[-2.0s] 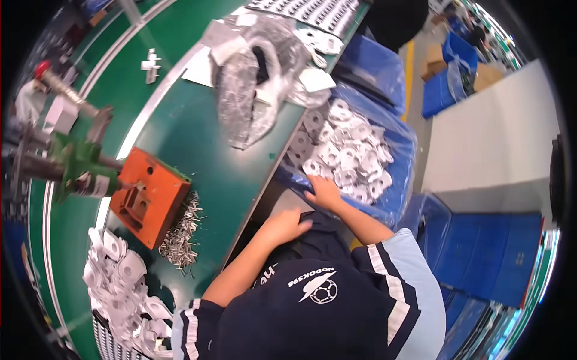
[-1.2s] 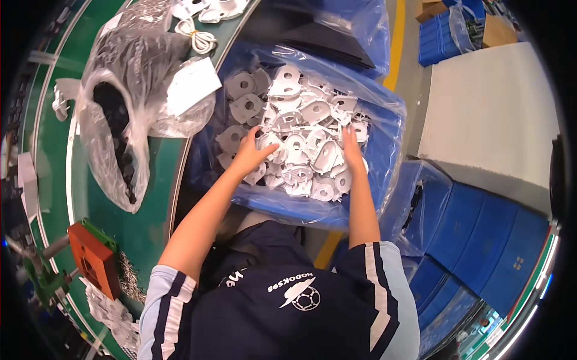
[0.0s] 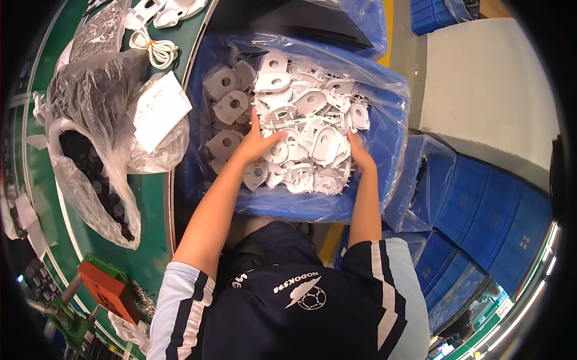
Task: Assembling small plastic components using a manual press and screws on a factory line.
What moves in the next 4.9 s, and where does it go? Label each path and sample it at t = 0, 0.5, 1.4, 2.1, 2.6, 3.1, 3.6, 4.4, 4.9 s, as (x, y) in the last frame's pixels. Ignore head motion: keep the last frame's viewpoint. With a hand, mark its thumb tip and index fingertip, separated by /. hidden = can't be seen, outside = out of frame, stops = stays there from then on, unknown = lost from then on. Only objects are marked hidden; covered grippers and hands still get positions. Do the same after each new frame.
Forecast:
bunch of white plastic housings: (308, 144) (308, 144) (305, 146) (314, 144) (361, 112) hidden (68, 216) (83, 228) (89, 246)
left hand: (282, 135)/(250, 110) (291, 139)/(256, 115) (294, 143)/(269, 117) (316, 152)/(286, 116) (372, 144)/(319, 74) unknown
right hand: (348, 129)/(352, 128) (341, 136)/(338, 137) (321, 129)/(320, 127) (335, 127)/(330, 122) (401, 100)/(396, 93) unknown

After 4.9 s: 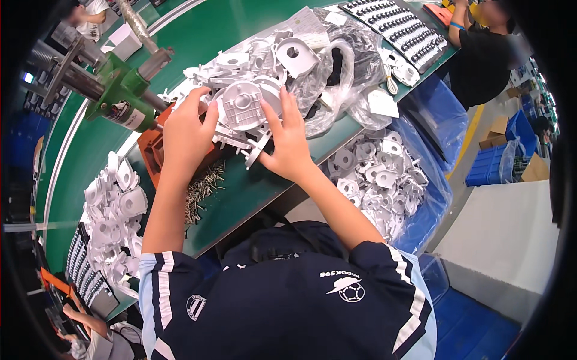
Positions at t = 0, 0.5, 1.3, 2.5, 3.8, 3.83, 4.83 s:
left hand: (215, 104)/(207, 89) (272, 173)/(274, 115) (339, 173)/(340, 155) (346, 192)/(339, 175) (363, 209)/(352, 184) (363, 207)/(351, 183) (363, 200)/(349, 184)
right hand: (258, 146)/(263, 99) (308, 161)/(320, 130) (392, 214)/(397, 224) (377, 233)/(383, 246) (375, 228)/(366, 224) (375, 227)/(366, 223) (374, 213)/(363, 211)

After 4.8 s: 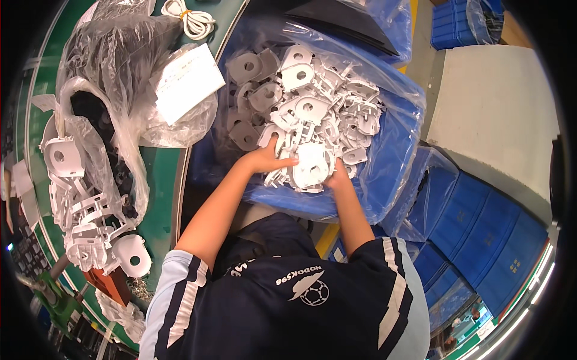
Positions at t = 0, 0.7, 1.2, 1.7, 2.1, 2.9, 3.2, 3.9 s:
bunch of white plastic housings: (305, 153) (306, 156) (301, 151) (301, 151) (333, 153) (381, 99) (25, 205) (57, 208)
left hand: (295, 160)/(277, 136) (297, 168)/(276, 138) (296, 164)/(278, 132) (301, 171)/(292, 136) (325, 184)/(307, 136) (353, 207)/(300, 73) (84, 273)/(17, 230) (61, 238)/(59, 227)
right hand: (328, 149)/(315, 149) (327, 154)/(322, 156) (322, 151)/(312, 151) (320, 148)/(308, 146) (351, 148)/(337, 140) (388, 82)/(357, 53) (53, 83)/(41, 90) (24, 182)/(31, 138)

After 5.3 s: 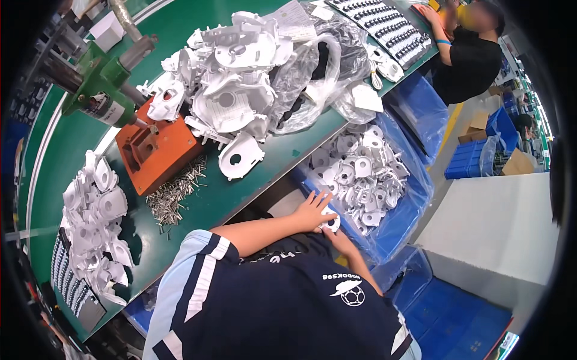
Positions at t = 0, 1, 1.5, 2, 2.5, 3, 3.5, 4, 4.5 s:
white plastic housing with hole: (330, 221) (297, 26) (268, 38) (285, 35) stops
left hand: (318, 230)/(337, 211) (205, 24)/(200, 21) (208, 39)/(201, 43) (166, 67)/(161, 72) (165, 62)/(163, 68) (158, 57)/(161, 63) (274, 31)/(278, 22) (342, 166)/(331, 150) (344, 174)/(331, 160)
right hand: (324, 227)/(329, 227) (305, 21)/(297, 4) (282, 30)/(277, 23) (248, 99)/(242, 68) (304, 85)/(300, 70) (406, 123)/(404, 117) (355, 152)/(365, 142) (376, 174)/(387, 172) (364, 183)/(373, 181)

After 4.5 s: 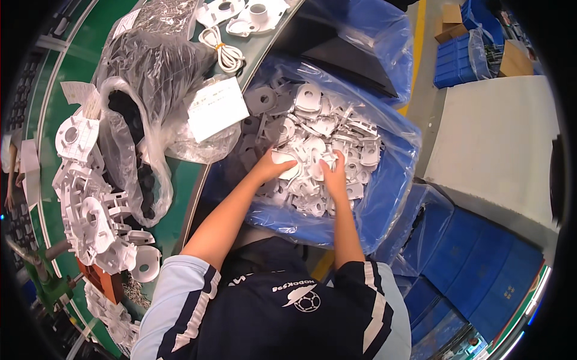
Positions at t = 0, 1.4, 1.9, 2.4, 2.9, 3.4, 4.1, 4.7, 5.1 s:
bunch of white plastic housings: (307, 157) (311, 162) (310, 162) (312, 162) (303, 164) (312, 155) (350, 155) (388, 152) (35, 88)
left hand: (294, 161)/(276, 144) (296, 156)/(281, 146) (296, 161)/(280, 146) (302, 166)/(277, 144) (295, 167)/(268, 154) (310, 165)/(280, 145) (342, 181)/(310, 130) (368, 216)/(302, 108) unknown
right hand: (324, 159)/(337, 149) (338, 147)/(347, 147) (335, 148)/(338, 148) (336, 157)/(340, 163) (332, 158)/(335, 164) (327, 153)/(325, 149) (371, 162)/(370, 152) (426, 151)/(425, 119) outside

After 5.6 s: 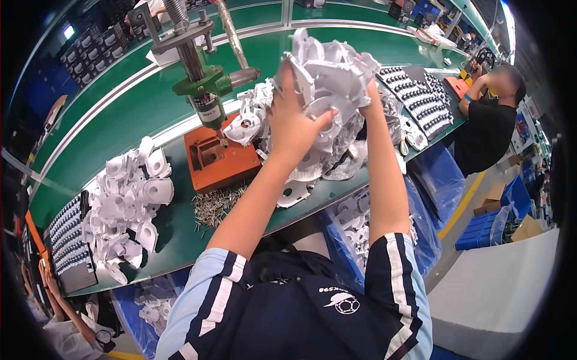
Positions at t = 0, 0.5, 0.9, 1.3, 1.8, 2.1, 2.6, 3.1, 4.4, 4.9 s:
bunch of white plastic housings: (329, 76) (312, 91) (310, 98) (313, 99) stops
white plastic housing with collar: (417, 138) (417, 138) (417, 138) (417, 138) (417, 138) (417, 138) (417, 138) (417, 138) (326, 210) (222, 237)
left hand: (338, 114)/(283, 62) (329, 129)/(285, 73) (331, 132)/(308, 78) (329, 122)/(293, 76) (315, 134)/(292, 95) (282, 176)/(274, 140) (186, 241)/(190, 246) (130, 248)/(130, 243) (277, 255)/(264, 212) (199, 235)/(227, 219)
right hand: (351, 68)/(350, 55) (347, 89)/(354, 62) (371, 74)/(377, 64) (352, 96)/(359, 81) (363, 107)/(369, 93) (376, 104)/(380, 89) (356, 150)/(357, 151) (411, 151)/(419, 146) (334, 191)/(325, 191) (411, 121)/(412, 123)

